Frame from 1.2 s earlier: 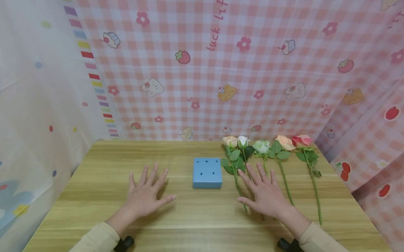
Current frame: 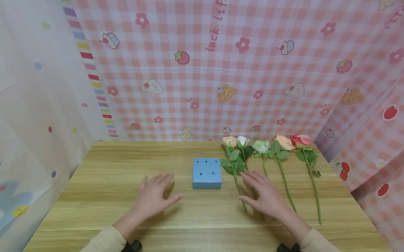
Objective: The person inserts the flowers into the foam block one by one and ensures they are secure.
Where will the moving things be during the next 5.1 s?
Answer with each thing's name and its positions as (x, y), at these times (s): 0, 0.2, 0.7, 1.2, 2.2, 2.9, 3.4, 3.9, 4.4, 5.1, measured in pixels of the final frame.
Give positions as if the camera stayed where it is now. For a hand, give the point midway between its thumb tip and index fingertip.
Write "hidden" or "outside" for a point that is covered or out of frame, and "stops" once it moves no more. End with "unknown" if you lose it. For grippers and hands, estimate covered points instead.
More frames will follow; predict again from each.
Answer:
left hand: (178, 181) (179, 180) (186, 175) (194, 171) (198, 169) stops
right hand: (238, 181) (241, 181) (251, 180) (267, 181) (307, 180) (313, 182) (314, 186) (312, 187) (309, 188) (306, 189)

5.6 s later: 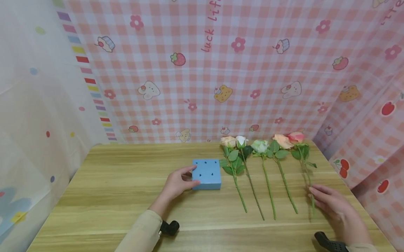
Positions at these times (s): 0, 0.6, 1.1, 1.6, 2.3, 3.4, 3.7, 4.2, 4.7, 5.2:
large coral-pink rose: (305, 166) (293, 156) (281, 143) (267, 135) (239, 125) (207, 115) (202, 113) (198, 113) (193, 118) (192, 122)
right hand: (302, 185) (286, 175) (267, 167) (253, 164) (230, 157) (203, 145) (199, 143) (197, 142) (196, 143) (195, 147)

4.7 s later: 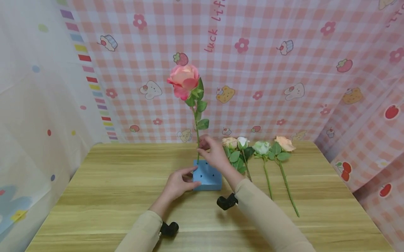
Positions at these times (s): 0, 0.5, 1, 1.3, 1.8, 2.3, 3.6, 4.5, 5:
large coral-pink rose: (195, 118) (194, 123) (194, 126) stops
right hand: (197, 144) (197, 148) (196, 150) (196, 150) (196, 151) (196, 152) (223, 168) (265, 174) (282, 176)

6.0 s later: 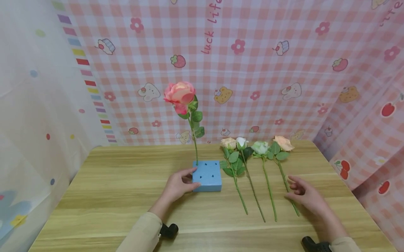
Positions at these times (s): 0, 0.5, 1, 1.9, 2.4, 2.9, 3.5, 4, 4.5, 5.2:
peach rose: (281, 169) (281, 169) (282, 169) (287, 166) (286, 158) (283, 146) (268, 141) (254, 135) (241, 128) (227, 121)
right hand: (282, 182) (281, 184) (282, 183) (287, 181) (284, 176) (275, 170) (259, 168) (246, 165) (234, 159) (221, 152)

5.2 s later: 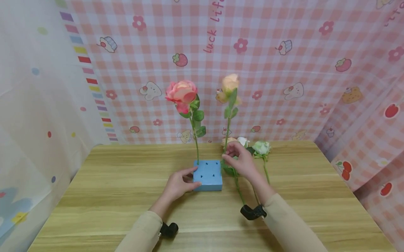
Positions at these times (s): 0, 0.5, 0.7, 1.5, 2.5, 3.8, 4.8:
peach rose: (229, 120) (220, 118) (219, 117) (212, 119) (208, 123) stops
right hand: (222, 152) (215, 149) (212, 147) (207, 147) (206, 151) (206, 153) (209, 156)

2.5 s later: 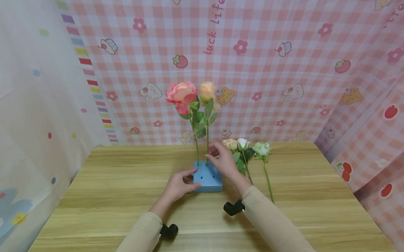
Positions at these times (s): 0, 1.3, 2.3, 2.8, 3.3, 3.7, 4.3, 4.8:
right hand: (206, 152) (206, 154) (209, 156) (218, 161) (232, 165) (243, 168) (260, 173) (267, 179)

